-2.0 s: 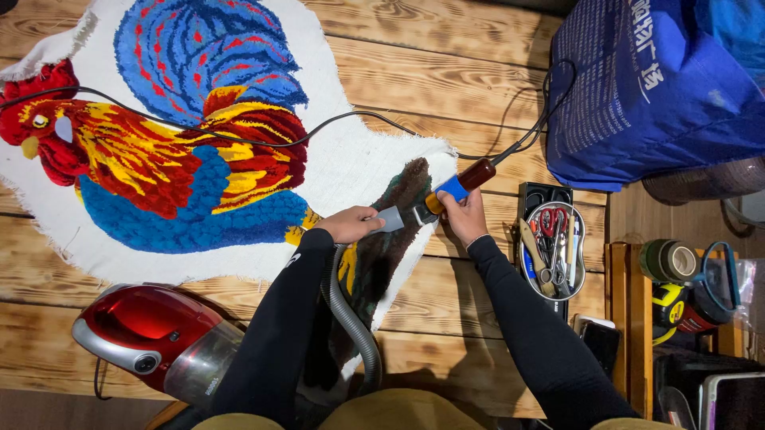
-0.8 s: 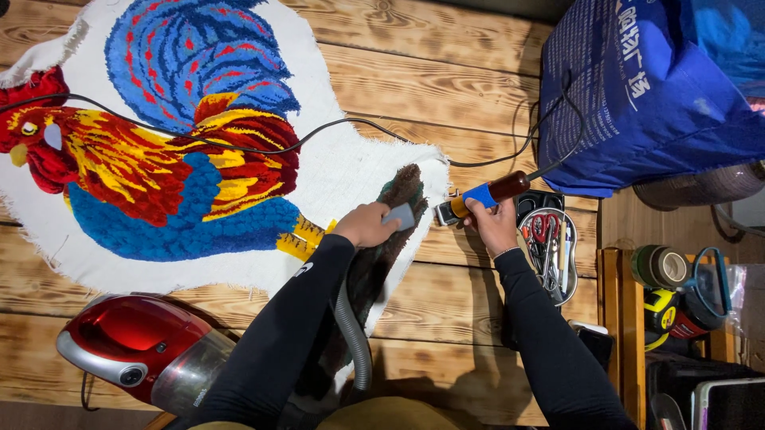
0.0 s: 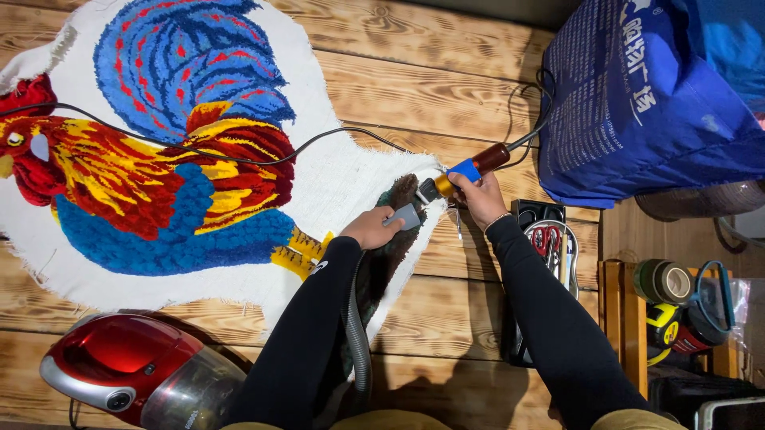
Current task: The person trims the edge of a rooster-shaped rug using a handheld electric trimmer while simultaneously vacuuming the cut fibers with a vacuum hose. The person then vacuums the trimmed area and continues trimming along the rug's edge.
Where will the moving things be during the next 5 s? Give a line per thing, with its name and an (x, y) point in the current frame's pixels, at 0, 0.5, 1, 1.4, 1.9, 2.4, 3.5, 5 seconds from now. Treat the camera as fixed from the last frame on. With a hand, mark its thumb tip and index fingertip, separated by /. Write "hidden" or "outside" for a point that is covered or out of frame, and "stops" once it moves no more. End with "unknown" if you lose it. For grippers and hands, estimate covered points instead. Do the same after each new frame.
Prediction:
electric trimmer with blue tape: (465, 172) (458, 171) (451, 173) (449, 173) (448, 172) (453, 171) (451, 177) (443, 185)
left hand: (402, 221)/(393, 219) (391, 230)/(379, 231) stops
right hand: (453, 176)/(463, 169) (451, 178)/(459, 165) (444, 180)/(451, 166) (444, 183)/(448, 165) (441, 181)/(448, 163) (442, 178)/(452, 161) (438, 183)/(451, 166) (430, 190)/(445, 170)

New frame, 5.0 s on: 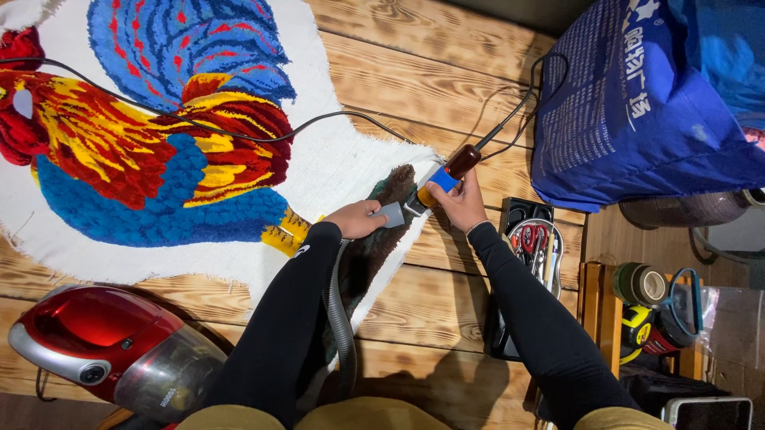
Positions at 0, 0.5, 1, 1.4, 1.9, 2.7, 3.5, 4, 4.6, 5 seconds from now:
electric trimmer with blue tape: (443, 179) (440, 184) (455, 169) (452, 167) (462, 170) (456, 176) (464, 180) (459, 181) (464, 184) (460, 188)
left hand: (386, 219)/(377, 221) (386, 219)/(376, 220) (388, 218)/(379, 214) (388, 218)/(378, 217) (388, 217)/(379, 214) stops
right hand: (431, 184)/(446, 165) (427, 193)/(440, 174) (448, 174)/(457, 158) (447, 173)/(454, 158) (451, 170)/(460, 163) (445, 178)/(454, 170) (455, 178)/(461, 174) (451, 181)/(459, 176) (457, 183)/(463, 178) (452, 187)/(459, 182)

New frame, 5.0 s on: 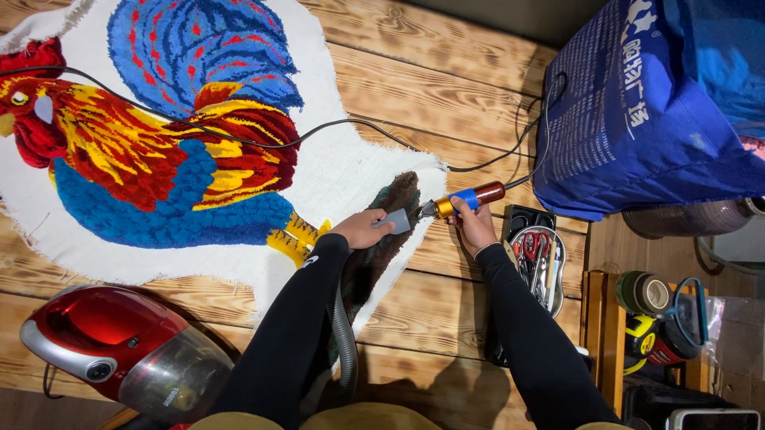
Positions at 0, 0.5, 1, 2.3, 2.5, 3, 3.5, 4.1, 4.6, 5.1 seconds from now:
gray vacuum hose with nozzle: (394, 222) (394, 223) (394, 222) (394, 223) (394, 223) (394, 223) (394, 223) (392, 226) (381, 232) (382, 229)
right hand: (455, 199)/(462, 194) (454, 202)/(460, 196) (453, 203)/(462, 196) (458, 185)/(473, 186) (455, 186)/(470, 187) (447, 189)/(462, 189) (447, 191)/(461, 189) (449, 190)/(464, 190) (441, 194)/(456, 192) (439, 193)/(455, 189)

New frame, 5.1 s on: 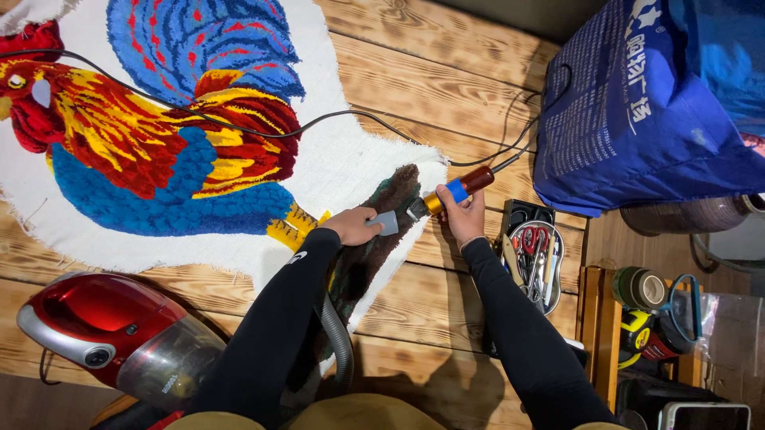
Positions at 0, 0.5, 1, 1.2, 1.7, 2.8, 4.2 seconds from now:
electric trimmer with blue tape: (452, 192) (448, 192) (453, 192) (451, 194) (455, 197) (454, 210) (457, 207)
right hand: (441, 188)/(457, 184) (437, 186)/(454, 181) (442, 188)/(458, 182) (442, 191)/(457, 183) (444, 195)/(460, 188) (448, 205)/(459, 204) (450, 199)/(463, 198)

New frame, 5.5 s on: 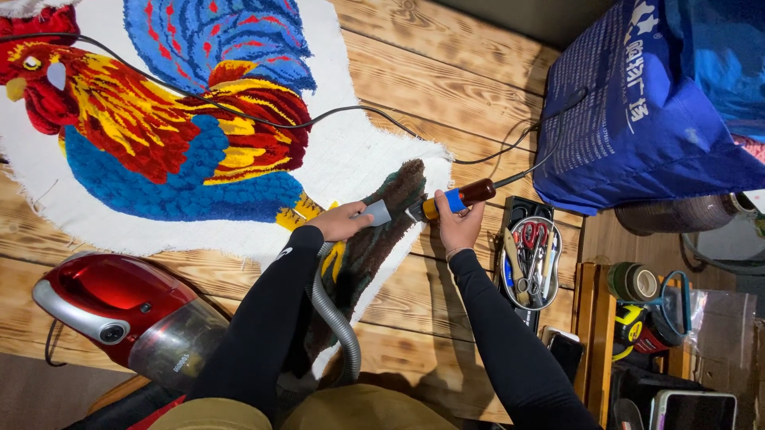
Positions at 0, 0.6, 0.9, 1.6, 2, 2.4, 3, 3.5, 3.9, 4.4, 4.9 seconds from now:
electric trimmer with blue tape: (452, 201) (443, 196) (442, 195) (436, 197) (431, 201) (429, 196) (429, 193) (471, 194) (462, 209) (460, 215) (470, 216)
gray vacuum hose with nozzle: (374, 214) (377, 215) (378, 215) (377, 215) (377, 215) (377, 215) (378, 216) (393, 218) (387, 219) stops
left hand: (372, 219)/(365, 222) (374, 220)/(368, 217) (375, 220)/(369, 216) (374, 221)/(368, 216) (374, 220)/(367, 215) (374, 220)/(368, 216) (375, 222)/(369, 214) (391, 222)/(381, 209) (384, 223)/(376, 218) (381, 216)/(372, 209) (383, 220)/(375, 215)
right hand: (440, 193)/(460, 191) (428, 191)/(450, 185) (426, 191)/(448, 184) (419, 197)/(442, 189) (416, 201)/(438, 196) (410, 201)/(434, 188) (411, 202)/(429, 180) (461, 184)/(479, 184) (456, 199)/(464, 203) (457, 204)/(458, 209) (465, 206)/(470, 208)

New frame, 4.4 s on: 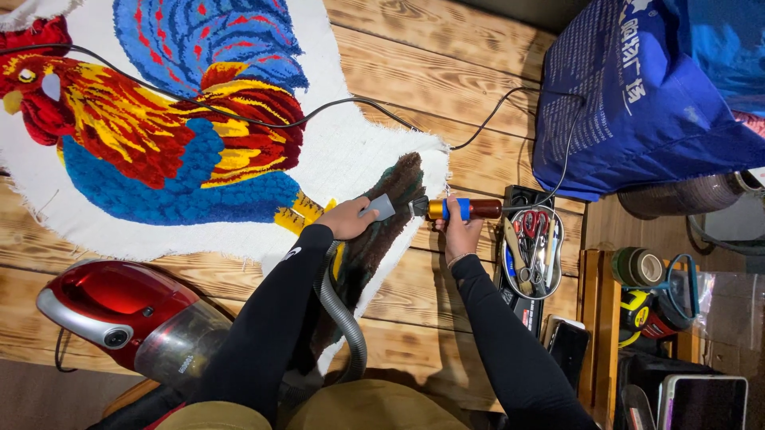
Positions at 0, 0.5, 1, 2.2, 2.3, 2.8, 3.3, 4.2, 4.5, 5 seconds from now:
electric trimmer with blue tape: (455, 209) (465, 210) (462, 221) (457, 223) (458, 223) (452, 222) (453, 212) (444, 206) (441, 203) (439, 194)
right hand: (452, 198)/(453, 203) (459, 200)/(464, 202) (449, 208)/(460, 215) (442, 213)/(454, 224) (443, 212)/(457, 225) (437, 213)/(448, 222) (439, 208)/(449, 209) (429, 208)/(441, 203) (426, 208)/(440, 198) (422, 203)/(434, 191)

